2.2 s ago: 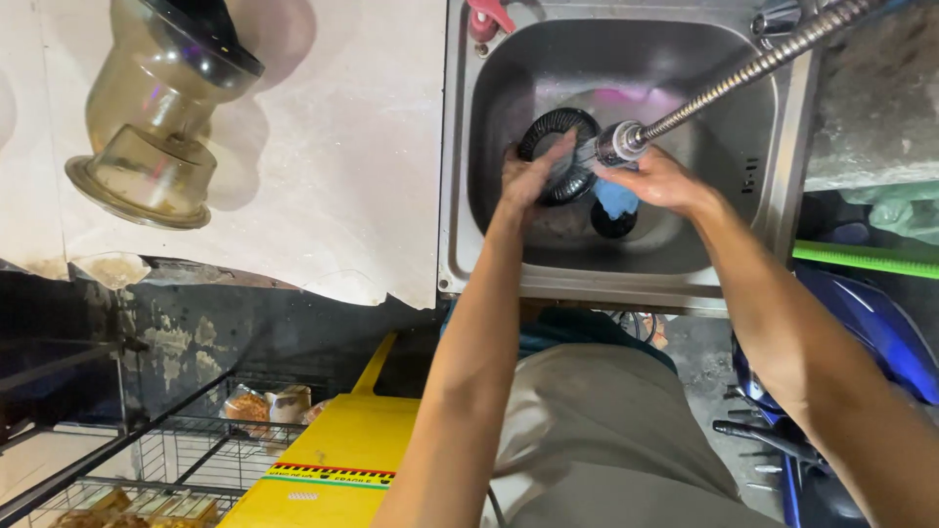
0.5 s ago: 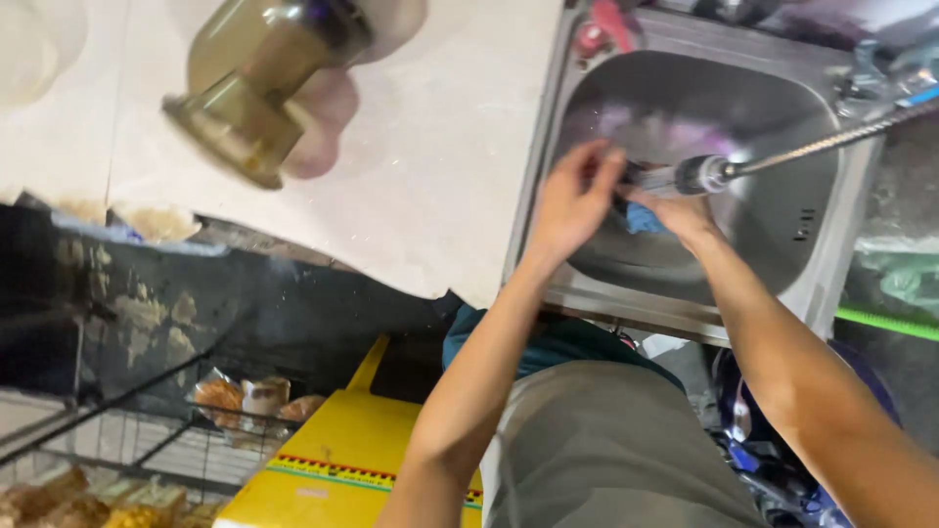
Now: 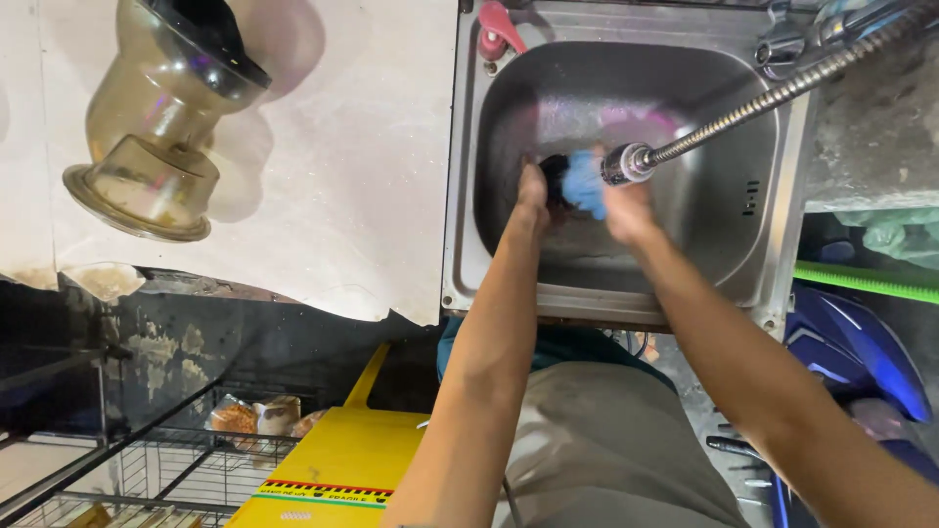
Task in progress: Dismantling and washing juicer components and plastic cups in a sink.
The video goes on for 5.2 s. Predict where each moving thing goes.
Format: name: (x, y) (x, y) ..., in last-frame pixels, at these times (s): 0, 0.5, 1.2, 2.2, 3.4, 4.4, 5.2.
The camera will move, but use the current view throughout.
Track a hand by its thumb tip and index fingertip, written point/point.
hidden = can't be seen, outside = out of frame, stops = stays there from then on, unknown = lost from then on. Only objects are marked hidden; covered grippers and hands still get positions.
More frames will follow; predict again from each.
small black juicer part: (553, 179) (548, 178) (559, 176) (556, 172) (531, 171) (541, 171) (545, 169)
blue cleaning cloth: (584, 182) (581, 179) (577, 141) (593, 145) (572, 176) (570, 194) (578, 216)
left hand: (530, 155)/(563, 169) (530, 162)/(552, 176) (536, 144)/(569, 165) (532, 149)/(556, 158) (504, 164)/(536, 159) (511, 164)/(536, 163) (513, 132)/(560, 144)
right hand: (591, 158)/(588, 158) (592, 123)/(584, 143) (588, 110)/(566, 120) (612, 116)/(601, 138) (577, 156)/(581, 147) (562, 198)/(560, 183) (577, 185)/(565, 184)

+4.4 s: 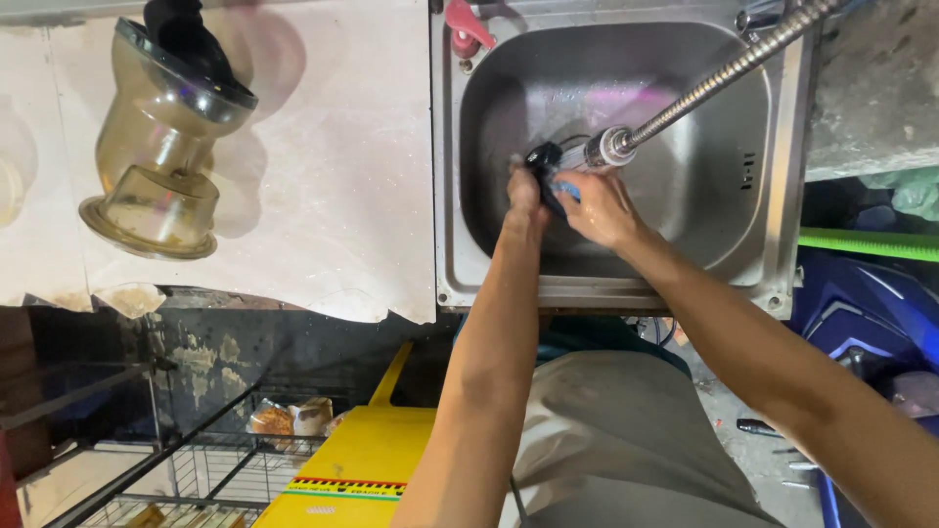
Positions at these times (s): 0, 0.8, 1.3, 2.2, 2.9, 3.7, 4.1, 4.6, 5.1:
small black juicer part: (544, 166) (544, 166) (510, 164) hidden hidden hidden hidden hidden hidden
blue cleaning cloth: (566, 191) (578, 211) (596, 228) (588, 223) (640, 218) stops
amber juicer housing with black top: (166, 135) (166, 135) (166, 135) (166, 135) (189, 188) (589, 139) (591, 146) stops
flexible metal faucet sprayer: (612, 147) (612, 147) (612, 147) (612, 147) (612, 147) (693, 198) (646, 86) (622, 136) (625, 110)
left hand: (513, 161)/(539, 158) (508, 131)/(558, 139) (533, 184)/(513, 117) (269, 318)/(267, 322) (109, 234)/(103, 190) (573, 120)/(579, 88) (582, 121)/(583, 102) (584, 145)/(562, 134) (578, 140)/(562, 148)
right hand: (560, 194)/(557, 179) (575, 179)/(564, 179) (579, 200)/(579, 192) (578, 194)/(584, 181) (615, 203)/(646, 148) (691, 198)/(686, 184) (634, 96)/(636, 83) (619, 127)/(625, 114) (620, 102)/(622, 93)

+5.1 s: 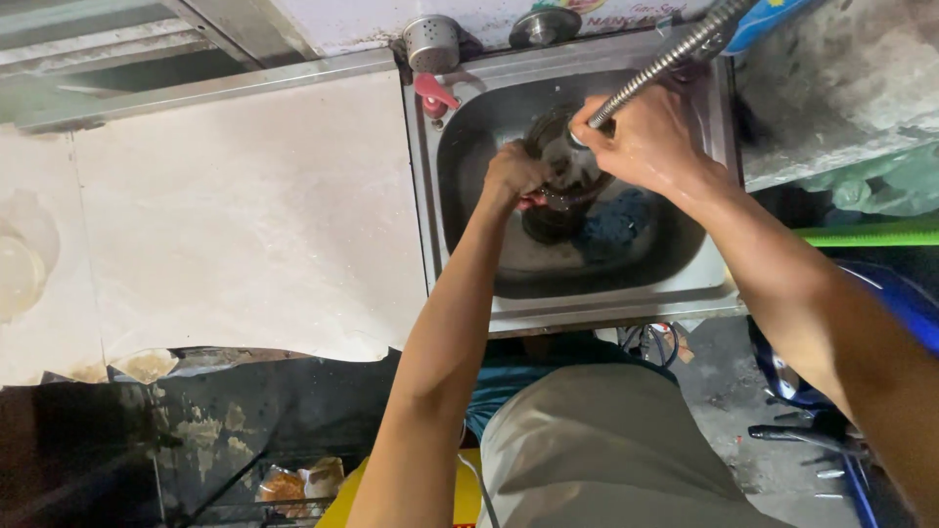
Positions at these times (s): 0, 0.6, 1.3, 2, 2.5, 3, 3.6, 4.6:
amber juicer housing with black top: (560, 176) (554, 178) (552, 180) (561, 171) (547, 164) (561, 179) (546, 184) (541, 167)
flexible metal faucet sprayer: (581, 135) (571, 158) (563, 152) (582, 145) (567, 125) (585, 152) (588, 160) (593, 153)
left hand: (549, 168)/(536, 177) (540, 152)/(518, 135) (525, 177)/(509, 170) (557, 143)/(546, 151) (522, 136)/(505, 125) (535, 168)/(535, 148) (548, 146)/(546, 142) (525, 154)/(543, 110)
right hand: (575, 129)/(576, 122) (570, 155)/(571, 146) (560, 152)/(559, 139) (579, 145)/(577, 137) (564, 125)/(565, 114) (578, 153)/(578, 142) (595, 165)/(590, 154) (590, 161)/(590, 152)

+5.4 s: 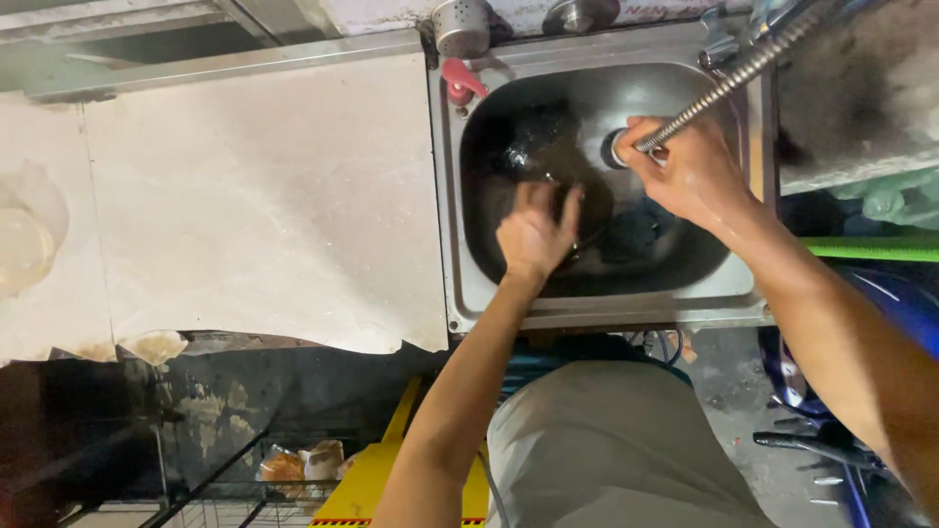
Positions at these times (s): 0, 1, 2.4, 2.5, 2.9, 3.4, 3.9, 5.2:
blue cleaning cloth: (640, 232) (640, 232) (640, 232) (640, 232) (640, 232) (640, 232) (640, 232) (598, 174)
amber juicer housing with black top: (550, 179) (575, 183) (573, 175) (571, 172) (575, 167) (590, 194) (573, 204) (364, 227)
flexible metal faucet sprayer: (622, 148) (619, 170) (609, 153) (615, 146) (611, 162) (609, 142) (624, 150) (636, 160)
left hand: (575, 201)/(552, 179) (527, 161)/(517, 141) (562, 150)/(548, 147) (563, 150)/(547, 143) (586, 162)/(568, 119) (594, 225)/(622, 182) (571, 238)/(596, 194) (265, 268)/(221, 238)
right hand: (623, 151)/(622, 141) (621, 178)/(626, 166) (619, 162)/(612, 149) (614, 156)/(609, 141) (616, 171)/(610, 158) (623, 144)/(617, 128) (625, 150)/(624, 136) (532, 194)/(552, 153)

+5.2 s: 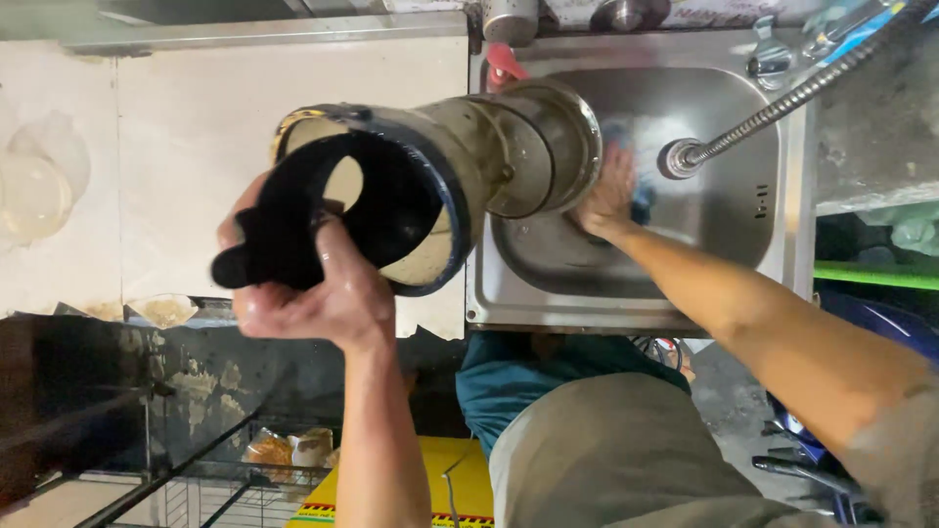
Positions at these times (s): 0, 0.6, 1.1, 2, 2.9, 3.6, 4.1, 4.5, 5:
blue cleaning cloth: (631, 176) (643, 201) (651, 216) (538, 192) (572, 151) (296, 264) (293, 173) (206, 209) (677, 222)
amber juicer housing with black top: (425, 183) (467, 161) (204, 284) (358, 320) hidden hidden hidden hidden hidden
clear plastic cup: (26, 195) (26, 195) (26, 195) (26, 195) (26, 195) (26, 195) (26, 195) (29, 179) (403, 165)
left hand: (322, 215)/(283, 177) (369, 174)/(355, 164) (108, 392)/(113, 385) (352, 332)/(374, 336) (360, 259)/(369, 264) (311, 310)/(314, 309) outside (25, 221)/outside (341, 181)/(347, 173)
right hand: (562, 190)/(586, 150) (550, 248)/(538, 232) (643, 258)/(651, 238) (556, 143)/(555, 143) (577, 126)/(594, 142) (314, 269)/(302, 226) (309, 192)/(303, 165) (223, 230)/(209, 185) (672, 201)/(696, 202)

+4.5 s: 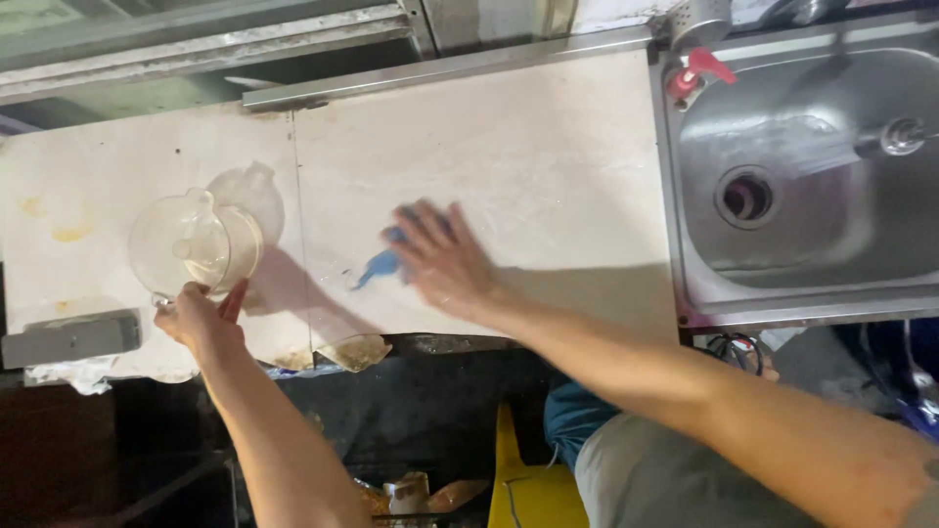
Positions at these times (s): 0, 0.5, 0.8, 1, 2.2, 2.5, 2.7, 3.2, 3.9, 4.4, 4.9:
blue cleaning cloth: (393, 252) (847, 214) (867, 232) (867, 232) (786, 185) (767, 203) (757, 177) (758, 196) (740, 157) (804, 156) (777, 182)
clear plastic cup: (194, 245) (598, 186) (773, 161) (744, 167) (737, 159) (765, 162) (744, 154) (745, 148) (750, 145) (745, 166) (742, 162)
flexible metal faucet sprayer: (898, 136) (898, 136) (898, 136) (891, 147) (845, 147) stops
left hand: (207, 285)/(165, 296) (560, 206)/(555, 199) (735, 180)/(709, 160) (731, 190)/(696, 162) (742, 151)/(687, 166) (766, 148)/(705, 148) (741, 158)/(677, 163) (769, 151)/(689, 152) (752, 160)/(689, 149) (733, 162)/(687, 146) (727, 156)/(684, 155)
right hand: (410, 271)/(397, 228) (835, 194)/(851, 192) (910, 181)/outside (903, 167)/(896, 136) (762, 213)/(754, 192) (762, 217)/(756, 208) (745, 208)/(738, 189) (754, 209)/(739, 198) (753, 209)/(738, 188) (819, 144)/(803, 133) (770, 179)/(766, 173)

